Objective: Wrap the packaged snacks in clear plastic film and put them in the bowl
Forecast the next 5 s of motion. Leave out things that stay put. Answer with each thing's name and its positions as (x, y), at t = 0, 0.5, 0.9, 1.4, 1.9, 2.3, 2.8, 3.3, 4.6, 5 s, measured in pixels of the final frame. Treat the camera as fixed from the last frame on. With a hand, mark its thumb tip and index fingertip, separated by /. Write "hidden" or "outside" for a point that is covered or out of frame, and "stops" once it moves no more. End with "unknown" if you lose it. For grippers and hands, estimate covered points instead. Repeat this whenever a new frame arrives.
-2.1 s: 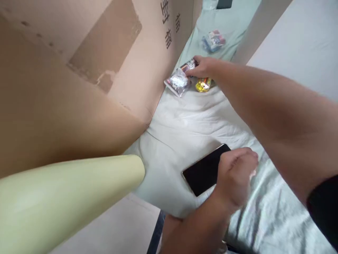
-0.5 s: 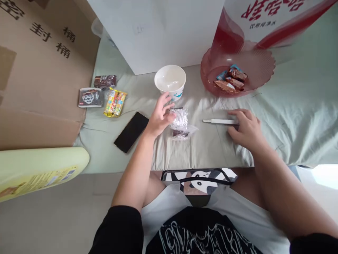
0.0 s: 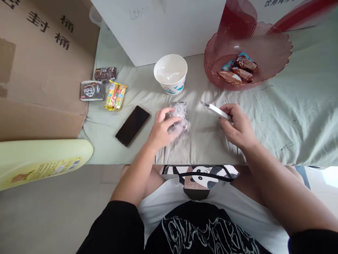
dark brown snack packets: (178, 118) (197, 125) (196, 119) (184, 113) (189, 113) (170, 106) (189, 123) (186, 121) (183, 138) (185, 140)
clear plastic film: (178, 118) (198, 125) (197, 118) (185, 114) (190, 113) (171, 104) (186, 121) (186, 121) (185, 140) (185, 141)
white utility knife: (218, 111) (206, 116) (226, 105) (214, 111) (196, 119) (218, 118) (232, 108) stops
left hand: (180, 127)/(179, 121) (196, 130)/(195, 120) (198, 123)/(188, 110) (187, 110)/(178, 95) (192, 118)/(181, 98) (171, 105)/(160, 97) (182, 114)/(174, 112) (159, 115)/(152, 104) (170, 138)/(171, 140) (166, 139)/(168, 139)
right hand: (220, 121)/(219, 115) (195, 132)/(204, 121) (204, 117)/(216, 119) (207, 119)/(205, 123) (200, 127)/(197, 119) (215, 122)/(213, 112) (203, 129)/(199, 115) (255, 111)/(246, 109) (194, 138)/(190, 133) (193, 147)/(193, 143)

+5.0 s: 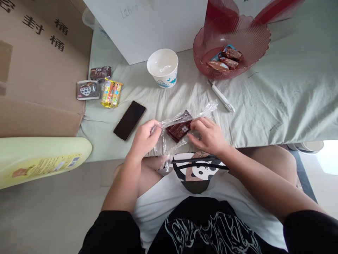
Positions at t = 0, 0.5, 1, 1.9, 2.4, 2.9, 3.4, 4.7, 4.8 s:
dark brown snack packets: (180, 126) (195, 123) (197, 127) (218, 111) (241, 23) (236, 45) stops
clear plastic film: (181, 128) (181, 122) (184, 129) (178, 118) (183, 117) (181, 115) (180, 124) (178, 129) (174, 125)
left hand: (162, 128)/(165, 128) (165, 116)/(166, 124) (172, 115)/(172, 118) (148, 98)/(150, 104) (156, 101)/(154, 105) (162, 104)/(161, 110) (153, 116)/(152, 119) (155, 102)/(155, 106) (140, 100)/(139, 103)
right hand: (188, 133)/(188, 130) (189, 131)/(188, 116) (195, 127)/(194, 116) (215, 115)/(221, 107) (240, 34)/(253, 12) (207, 106)/(200, 92) (204, 127)/(215, 132) (196, 144)/(205, 148) (199, 140)/(210, 145)

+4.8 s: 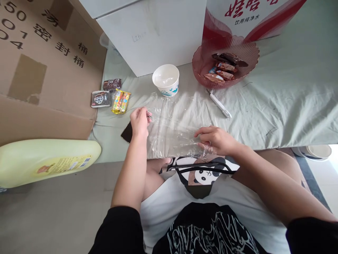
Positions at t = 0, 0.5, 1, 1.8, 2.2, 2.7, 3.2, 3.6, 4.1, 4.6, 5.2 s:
clear plastic film: (175, 130) (189, 118) (185, 119) (191, 120) (187, 118) (184, 118) (182, 120) (180, 129) (181, 124) (183, 120) (191, 124)
left hand: (146, 107)/(145, 110) (170, 132)/(173, 129) (161, 126)/(159, 120) (164, 125)/(161, 126) (154, 115)/(155, 119) (151, 117)/(149, 114) (173, 128)/(175, 122) (172, 128)/(175, 118) (181, 155)/(192, 145) (169, 123)/(174, 127) (176, 132)/(176, 119)
right hand: (199, 143)/(208, 148) (208, 122)/(215, 125) (214, 113)/(215, 122) (228, 103)/(228, 112) (219, 112)/(226, 101) (216, 117)/(212, 108) (202, 125)/(196, 119) (203, 140)/(191, 137) (205, 131)/(194, 128) (197, 135)/(200, 134) (206, 130)/(208, 117)

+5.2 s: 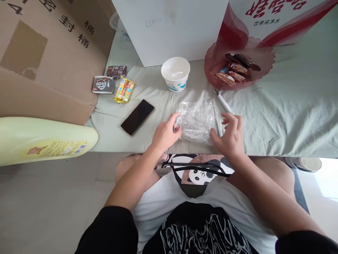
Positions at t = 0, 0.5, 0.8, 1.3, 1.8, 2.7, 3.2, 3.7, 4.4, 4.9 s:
clear plastic film: (195, 121) (195, 140) (200, 122) (199, 118) (194, 112) (177, 63) hidden hidden hidden hidden
yellow snack bars: (124, 90) (124, 90) (124, 90) (124, 90) (124, 90) (124, 90) (124, 90) (124, 92) (196, 124) (181, 104)
clear plastic film: (124, 90) (124, 90) (124, 90) (124, 90) (124, 90) (124, 90) (124, 90) (124, 92) (195, 127) (185, 106)
left hand: (179, 128)/(180, 114) (189, 146)/(192, 136) (189, 122)/(189, 123) (181, 109)/(180, 113) (176, 106)/(173, 101) (170, 72)/(172, 66) (183, 82)/(184, 79) (138, 77)/(131, 74) (195, 114)/(201, 122) (179, 96)/(174, 99)
right hand: (210, 129)/(215, 116) (204, 133)/(200, 135) (221, 117)/(209, 112) (213, 111)/(211, 114) (205, 115)/(209, 111) (211, 108)/(210, 111) (205, 107)/(204, 111) (202, 111)/(203, 115) (203, 113)/(203, 102) (223, 108)/(225, 104)

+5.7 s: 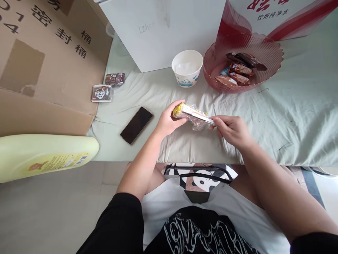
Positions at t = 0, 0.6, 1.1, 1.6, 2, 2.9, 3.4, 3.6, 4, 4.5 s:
white utility knife: (198, 115) (230, 108) stops
yellow snack bars: (189, 114) (189, 117) (193, 122) (198, 129) (196, 129) (195, 129) (218, 117) (226, 118) (247, 48) (241, 65)
clear plastic film: (193, 119) (192, 117) (195, 123) (202, 138) (200, 140) (195, 140) (196, 133) (184, 124) (184, 109) (170, 121)
left hand: (188, 118)/(183, 101) (181, 113)/(179, 111) (170, 115)/(168, 107) (185, 152)/(184, 151) (187, 132)/(186, 130) (187, 128)/(182, 134) (167, 112)/(168, 118) (154, 107)/(150, 116) (155, 108)/(153, 115) (175, 123)/(170, 136)
right hand: (213, 117)/(210, 128) (209, 126)/(207, 113) (220, 121)/(216, 112) (231, 125)/(226, 126) (210, 144)/(206, 145) (201, 132)/(202, 123) (218, 123)/(208, 119) (223, 127)/(218, 118) (237, 70)/(262, 36) (191, 145)/(182, 126)

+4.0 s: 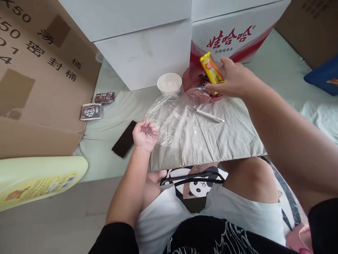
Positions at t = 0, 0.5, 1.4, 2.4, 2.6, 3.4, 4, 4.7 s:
yellow snack bars: (212, 72) (211, 83) stops
clear plastic film: (172, 119) (161, 129) (188, 122) (193, 140) (194, 138) (192, 133) (195, 131) (188, 139)
left hand: (147, 120)/(145, 127) (165, 131)/(162, 143) (150, 117)/(137, 118) (173, 171)/(179, 165) (163, 158)/(166, 159) (156, 131)/(156, 133) (170, 145)/(165, 135) (158, 143)/(158, 135)
right hand: (207, 87)/(219, 65) (182, 150)/(172, 134) (240, 121)/(241, 125) (217, 155)/(217, 153) (221, 150)/(223, 139) (222, 138)/(225, 126) (222, 136)/(224, 130) (218, 138)/(214, 133)

